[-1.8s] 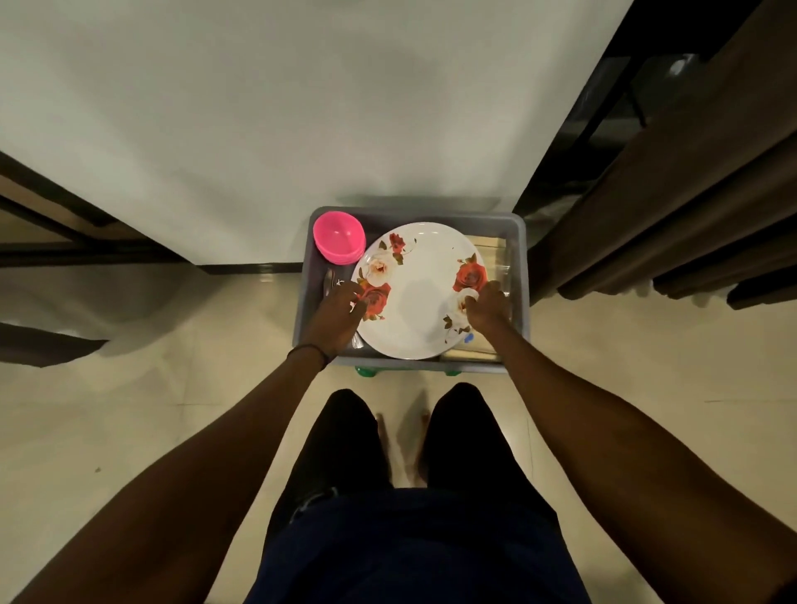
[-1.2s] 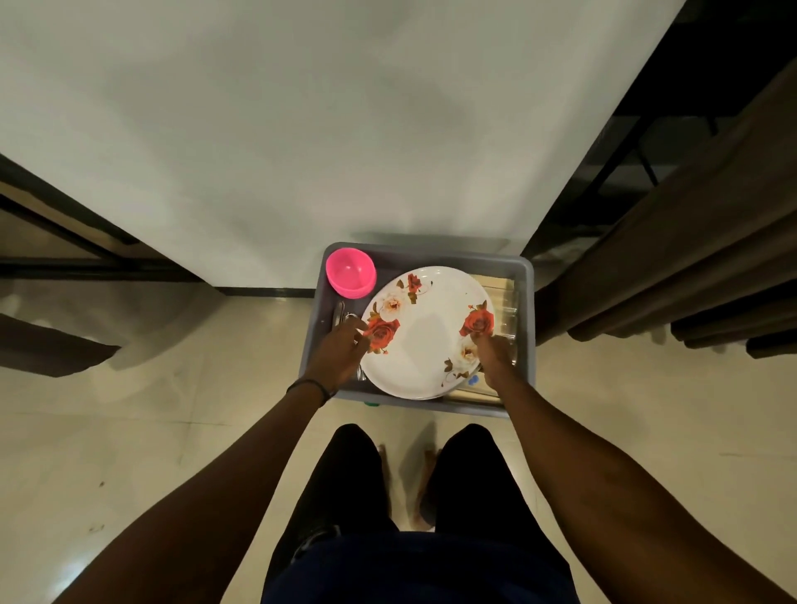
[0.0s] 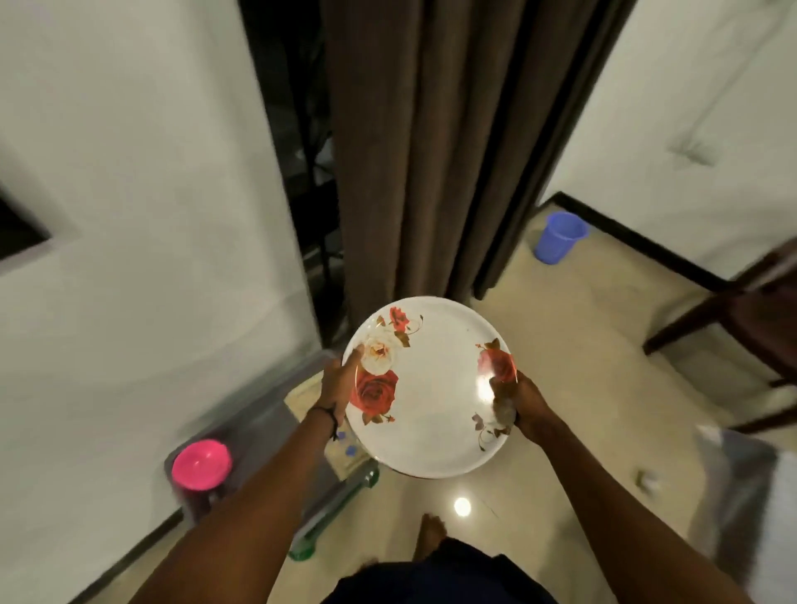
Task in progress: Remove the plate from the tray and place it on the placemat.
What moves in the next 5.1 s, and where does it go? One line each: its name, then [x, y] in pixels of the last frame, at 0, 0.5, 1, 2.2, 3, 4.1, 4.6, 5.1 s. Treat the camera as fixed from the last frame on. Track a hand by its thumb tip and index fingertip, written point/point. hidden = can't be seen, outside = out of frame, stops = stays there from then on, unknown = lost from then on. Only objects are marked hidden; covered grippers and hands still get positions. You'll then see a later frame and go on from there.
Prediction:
white plate with red roses: [430, 386] [639, 406] outside outside outside outside outside outside
left hand: [363, 343]/[371, 355] [606, 333]/[594, 344] outside outside outside outside outside outside
right hand: [487, 387]/[484, 381] [728, 429]/[721, 434] outside outside outside outside outside outside

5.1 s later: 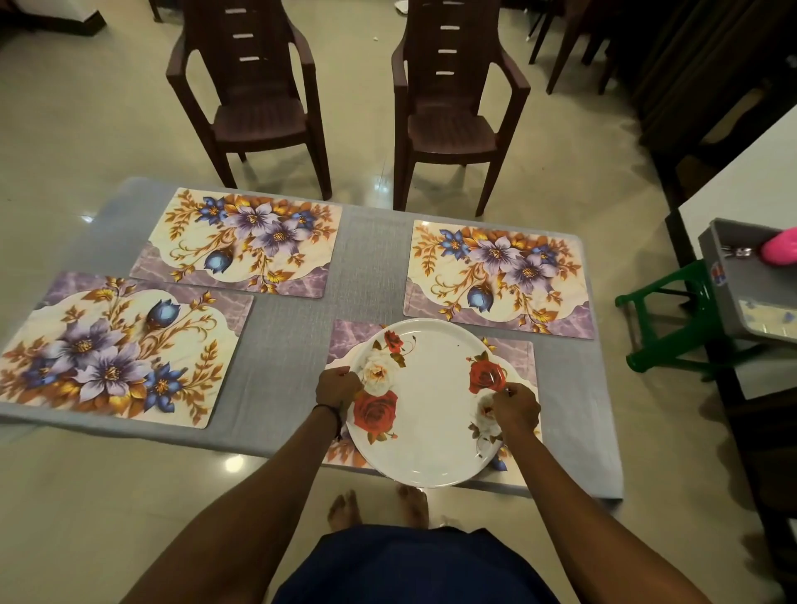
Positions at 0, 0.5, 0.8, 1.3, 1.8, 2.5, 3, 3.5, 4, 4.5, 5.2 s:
white plate with red roses: [426, 402] [426, 405] [424, 402] [441, 403] [440, 402] [442, 397] [369, 386] [229, 385] [152, 363] [118, 345] [94, 345]
left hand: [360, 385]/[365, 381] [359, 387]/[359, 383] [363, 381]/[358, 375] [376, 387]/[374, 380] [375, 387]/[372, 384] [373, 376]/[366, 371] [299, 399]/[292, 379] [142, 408]/[140, 391] [60, 379]/[61, 369] [32, 344]/[41, 332] [12, 330]/[43, 331]
right hand: [500, 392]/[501, 390] [497, 396]/[500, 392] [492, 397]/[500, 386] [509, 398]/[514, 391] [507, 399]/[515, 389] [517, 383]/[517, 388] [438, 346]/[440, 348] [299, 338]/[304, 345] [225, 325]/[233, 326] [195, 326]/[202, 324] [180, 341]/[169, 343]

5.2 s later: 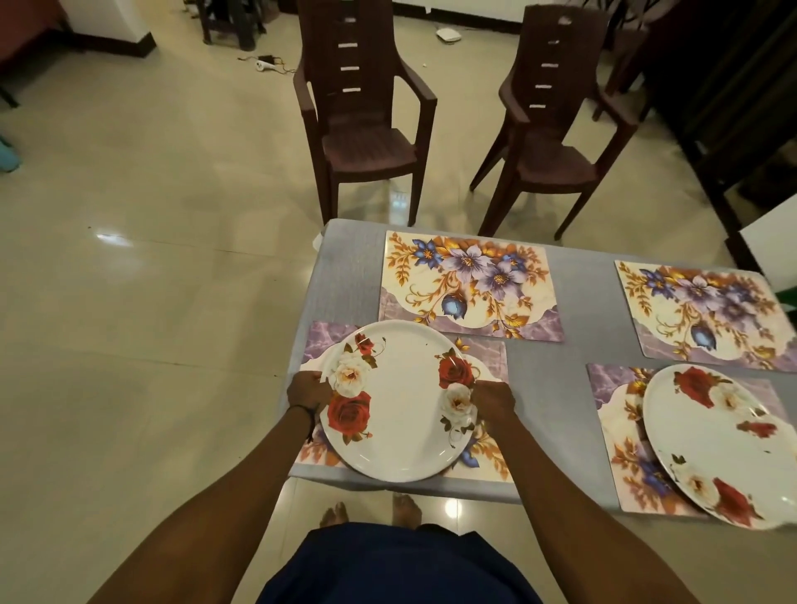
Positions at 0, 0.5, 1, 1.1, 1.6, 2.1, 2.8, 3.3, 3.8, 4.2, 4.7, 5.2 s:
white plate with red roses: [397, 400] [398, 404] [391, 406] [390, 405] [331, 411] [169, 373] [222, 244] [299, 189] [373, 184] [420, 199] [460, 243] [475, 262]
left hand: [330, 390]/[332, 387] [336, 396]/[332, 393] [329, 394]/[325, 391] [321, 395]/[322, 393] [266, 408]/[263, 395] [92, 378]/[96, 363] [170, 221]/[175, 211] [277, 144]/[284, 154] [379, 144]/[381, 146] [446, 165]/[451, 176] [513, 227]/[518, 237] [536, 263]/[530, 271]
right hand: [477, 393]/[467, 396] [466, 388]/[467, 383] [459, 388]/[460, 379] [458, 382]/[458, 376] [387, 402]/[389, 396] [241, 355]/[258, 339] [285, 250]/[295, 250] [345, 220]/[356, 223] [395, 223]/[399, 235] [410, 236]/[405, 250] [415, 265]/[407, 274] [420, 269]/[415, 279]

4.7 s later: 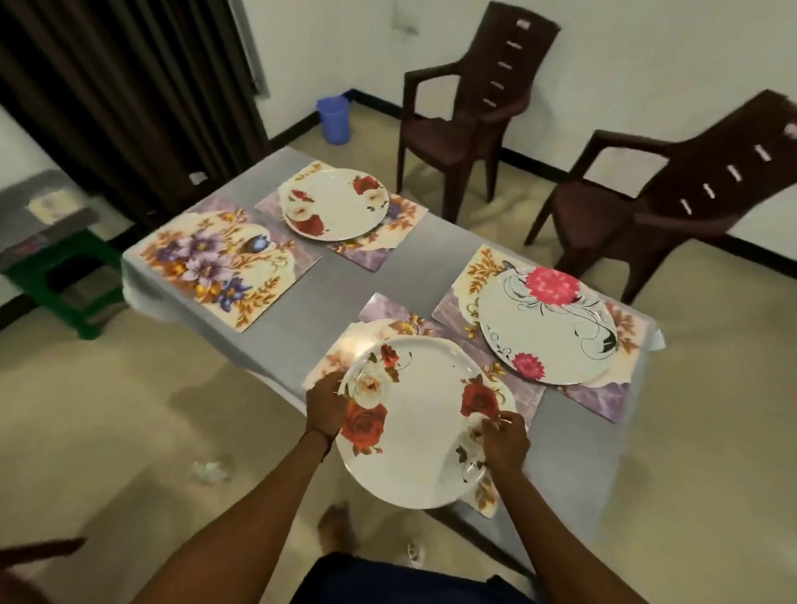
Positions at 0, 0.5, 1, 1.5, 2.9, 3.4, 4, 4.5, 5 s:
white plate with red roses: [416, 421] [406, 390] [405, 379] [412, 383] [407, 383] [408, 383] [428, 398] [426, 392] [423, 378]
left hand: [347, 395]/[352, 381] [357, 346]/[360, 351] [360, 340]/[360, 336] [365, 346]/[370, 337] [362, 341]/[364, 341] [362, 344]/[364, 338] [384, 357]/[380, 355] [383, 352]/[381, 351] [372, 344]/[367, 340]
right hand: [487, 422]/[497, 420] [478, 419]/[486, 414] [473, 410]/[486, 404] [483, 415]/[493, 409] [463, 408]/[484, 409] [472, 410]/[490, 413] [494, 427]/[509, 431] [494, 422]/[500, 427] [504, 399]/[510, 404]

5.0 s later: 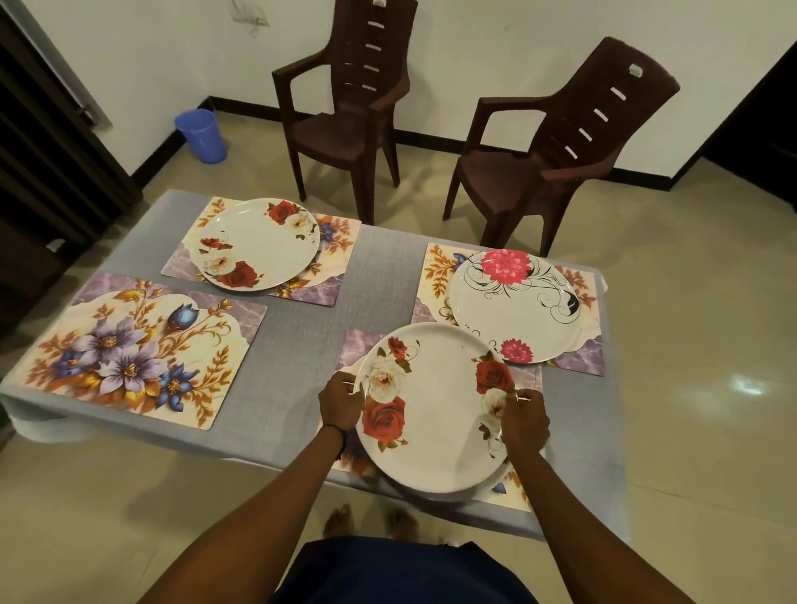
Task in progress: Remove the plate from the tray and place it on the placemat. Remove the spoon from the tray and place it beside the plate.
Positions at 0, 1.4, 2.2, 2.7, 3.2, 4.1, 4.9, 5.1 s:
white plate with red roses: [435, 407] [107, 356] [128, 343] [120, 343] [128, 344] hidden hidden hidden
left hand: [366, 389]/[358, 387] [62, 355]/[62, 347] [87, 341]/[80, 337] [78, 334]/[87, 318] outside outside outside outside
right hand: [515, 396]/[519, 397] [205, 333]/[202, 338] [184, 344]/[221, 337] [188, 335]/[218, 323] [62, 310]/[67, 298] outside outside outside

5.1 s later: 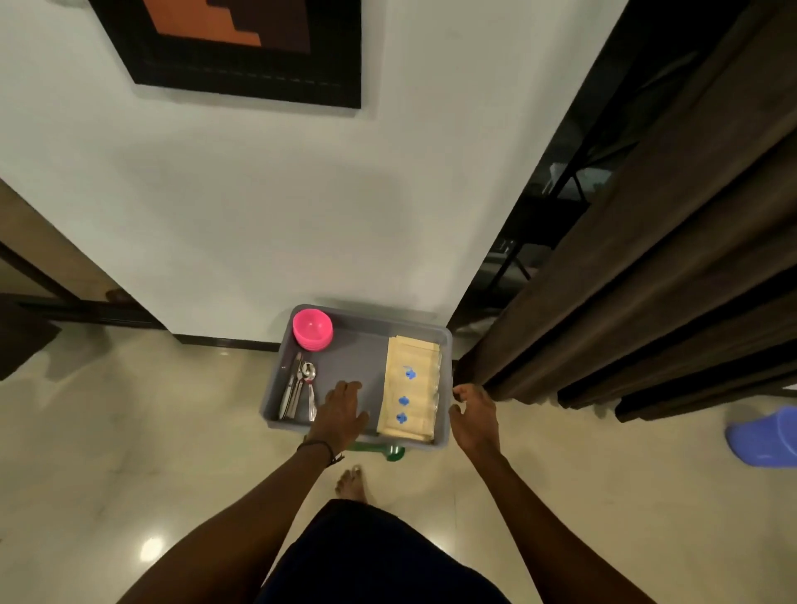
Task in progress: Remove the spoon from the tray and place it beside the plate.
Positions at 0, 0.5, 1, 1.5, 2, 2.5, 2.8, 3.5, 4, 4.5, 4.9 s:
bunch of metal spoons: [310, 386] [310, 386] [310, 386] [310, 386] [310, 386] [312, 380] [316, 381] [346, 391] [440, 459] outside outside
left hand: [365, 415]/[359, 387] [322, 407]/[315, 383] [293, 408]/[289, 393] [300, 396]/[299, 384] [298, 393]/[291, 388] [303, 388]/[291, 382] [305, 387]/[297, 382] [349, 381]/[352, 381] [454, 443]/[456, 443] outside outside
right hand: [450, 407]/[452, 393] [392, 384]/[389, 378] [347, 395]/[347, 388] [319, 389]/[320, 389] [310, 394]/[324, 387] [314, 384]/[315, 388] [318, 385]/[317, 386] [340, 398]/[337, 398] [436, 461]/[427, 465] outside outside

